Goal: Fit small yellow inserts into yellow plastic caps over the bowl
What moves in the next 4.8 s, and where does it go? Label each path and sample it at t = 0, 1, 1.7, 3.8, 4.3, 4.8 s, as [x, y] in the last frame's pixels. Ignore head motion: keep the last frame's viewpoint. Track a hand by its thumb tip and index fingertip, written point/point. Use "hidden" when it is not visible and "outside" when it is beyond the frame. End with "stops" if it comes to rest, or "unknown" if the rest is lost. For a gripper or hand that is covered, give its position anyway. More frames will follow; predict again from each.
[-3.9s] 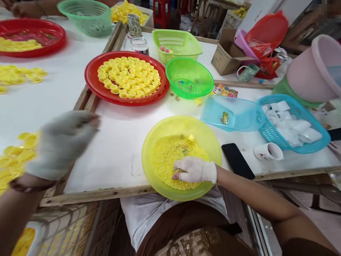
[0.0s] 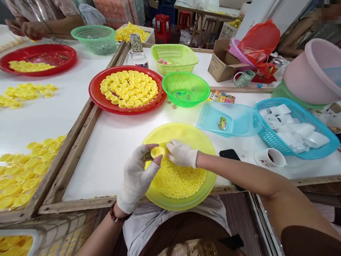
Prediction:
yellow plastic cap: [158, 151] [174, 163] [173, 161] hidden hidden hidden
left hand: [160, 156]/[154, 146] [175, 167]/[173, 159] [173, 167]/[170, 159] unknown
right hand: [167, 156]/[169, 154] [175, 129]/[179, 141] [178, 151]/[175, 151] [201, 115]/[200, 118] [207, 92]/[210, 92] [235, 74]/[233, 72]

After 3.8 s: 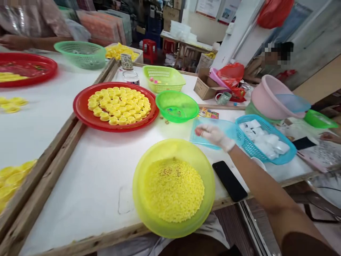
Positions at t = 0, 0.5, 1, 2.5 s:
yellow plastic cap: hidden hidden [222, 99] [180, 178]
right hand: [196, 132]/[194, 134] [196, 110]/[198, 110] [219, 97]/[217, 96] [182, 149]/[184, 160]

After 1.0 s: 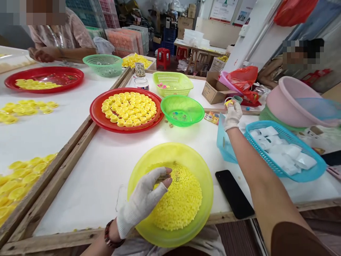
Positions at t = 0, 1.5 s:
yellow plastic cap: [229, 103] [175, 184]
left hand: [169, 178]/[170, 172] [173, 181]/[175, 189]
right hand: [226, 102]/[224, 100] [175, 154]/[179, 165]

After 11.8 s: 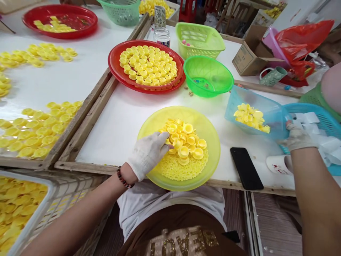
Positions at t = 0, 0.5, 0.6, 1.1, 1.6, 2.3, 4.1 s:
yellow plastic cap: hidden [168, 139] [166, 138] [161, 141] [166, 138] hidden hidden
left hand: [170, 144]/[168, 141] [161, 131]/[169, 133] [159, 130]/[166, 132] [157, 138]/[164, 139] [165, 135]/[167, 137] [178, 146]/[178, 149] unknown

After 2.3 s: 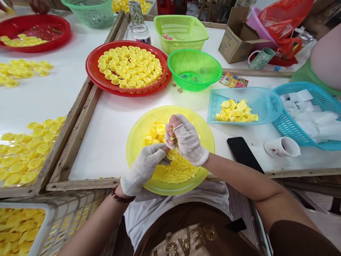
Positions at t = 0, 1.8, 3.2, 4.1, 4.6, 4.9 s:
yellow plastic cap: hidden hidden [176, 153] [156, 146] outside hidden
right hand: [171, 115]/[174, 127] [165, 175]/[167, 168] [178, 122]/[179, 134] [177, 146]/[180, 153] [171, 161]/[176, 167] [168, 167]/[171, 173]

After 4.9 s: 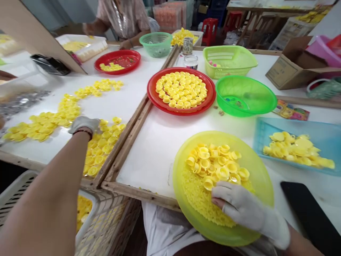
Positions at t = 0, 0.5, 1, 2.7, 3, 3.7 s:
yellow plastic cap: hidden hidden [222, 182] [119, 110] hidden hidden
right hand: [214, 198]/[216, 207] [210, 208]/[215, 209] [252, 153]/[245, 165] [216, 198]/[213, 201] [210, 209]/[211, 202] [258, 155]/[246, 166]

